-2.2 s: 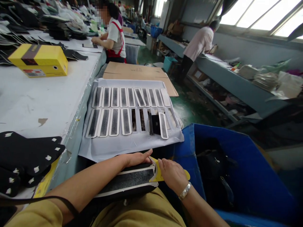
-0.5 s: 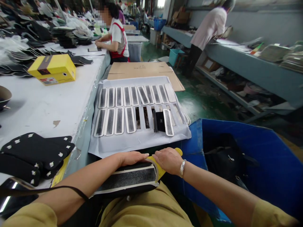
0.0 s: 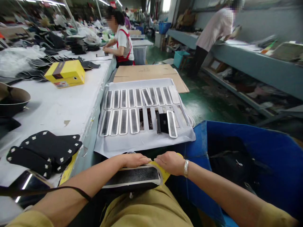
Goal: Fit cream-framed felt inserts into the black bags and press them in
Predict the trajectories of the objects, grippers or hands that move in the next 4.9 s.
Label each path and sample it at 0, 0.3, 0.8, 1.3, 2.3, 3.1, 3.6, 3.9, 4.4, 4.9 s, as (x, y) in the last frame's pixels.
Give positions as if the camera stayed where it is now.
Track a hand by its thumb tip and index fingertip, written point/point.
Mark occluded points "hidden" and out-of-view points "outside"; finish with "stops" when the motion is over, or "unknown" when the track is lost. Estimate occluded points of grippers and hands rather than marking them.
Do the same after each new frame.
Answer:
yellow plastic scraper: (164, 170) (163, 158) (162, 138) (155, 150) (182, 183) (169, 173) (163, 168) (187, 180) (170, 178) (169, 180)
left hand: (152, 159)/(150, 166) (147, 149)/(153, 157) (145, 149)/(148, 148) (144, 187)/(142, 162) (152, 179)/(151, 158) (154, 180)/(153, 158) (154, 180)/(152, 158) (154, 180)/(152, 158) (152, 175)/(154, 155) (153, 176)/(153, 155)
right hand: (155, 158)/(161, 164) (156, 147)/(161, 152) (159, 132)/(158, 140) (151, 140)/(143, 151) (179, 185)/(175, 180) unknown

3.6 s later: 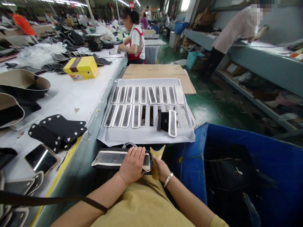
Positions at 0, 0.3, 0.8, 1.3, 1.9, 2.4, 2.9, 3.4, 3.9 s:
yellow plastic scraper: (156, 160) (175, 172) (159, 167) (158, 169) (157, 169) (156, 172) (156, 170) stops
left hand: (145, 167)/(145, 148) (145, 167)/(145, 148) (143, 163)/(147, 145) (144, 164)/(146, 145) (142, 164)/(149, 148) (149, 184)/(148, 149) unknown
right hand: (154, 153)/(149, 159) (171, 172)/(183, 182) (155, 170)/(168, 176) (153, 170)/(167, 179) (151, 170)/(162, 179) (152, 171)/(160, 182) (152, 169)/(160, 180) stops

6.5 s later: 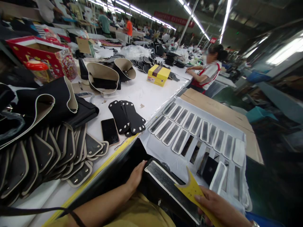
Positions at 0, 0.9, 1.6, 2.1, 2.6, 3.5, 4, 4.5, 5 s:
yellow plastic scraper: (196, 195) (192, 224) (154, 200) (149, 196) (145, 190) (144, 182) (146, 180) (147, 177) (148, 180)
black bag with cream-framed felt insert: (170, 192) (172, 190) (174, 195) (175, 194) (173, 192) hidden hidden (175, 192) (178, 190)
left hand: (142, 160)/(147, 161) (149, 185)/(159, 160) (146, 175)/(146, 175) (148, 174)/(144, 175) (148, 173)/(143, 173) unknown
right hand: (192, 193)/(192, 196) (194, 224)/(186, 211) (151, 194)/(146, 207) (146, 187)/(141, 199) (141, 178)/(134, 187) (143, 174)/(135, 180) (147, 173)/(136, 179) stops

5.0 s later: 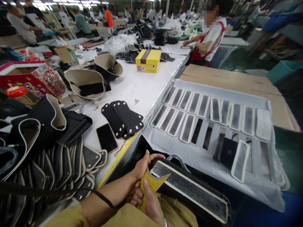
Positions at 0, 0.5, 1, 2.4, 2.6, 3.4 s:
yellow plastic scraper: (151, 186) (152, 188) (154, 192) (165, 162) (188, 171) outside
black bag with cream-framed felt insert: (188, 191) (190, 195) (190, 197) (188, 205) (187, 203) (191, 203)
left hand: (148, 149)/(163, 157) (149, 151)/(163, 159) (154, 153)/(164, 162) (148, 178)/(154, 161) (149, 177)/(154, 161) (173, 196)/(177, 165)
right hand: (148, 179)/(139, 187) (149, 181)/(139, 188) (151, 183)/(140, 189) (159, 156)/(154, 159) unknown

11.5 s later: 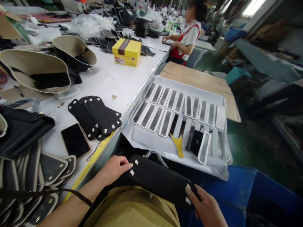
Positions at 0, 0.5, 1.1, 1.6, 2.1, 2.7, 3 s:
black bag with cream-framed felt insert: (156, 190) (160, 189) (158, 192) (162, 192) (163, 188) (165, 191) (166, 192)
black oval panel with white tabs: (160, 180) (160, 181) (162, 182) (163, 184) (163, 181) (164, 183) (166, 184)
left hand: (133, 164)/(127, 170) (137, 168)/(127, 173) (136, 168)/(127, 172) (163, 204)/(167, 189) (167, 200)/(179, 182) (180, 203)/(191, 189) (187, 206)/(196, 193)
right hand: (186, 188)/(187, 196) (191, 191)/(193, 201) (192, 191)/(195, 203) (193, 194)/(195, 203) (190, 190)/(192, 199) (200, 201)/(200, 209) (201, 199)/(201, 207)

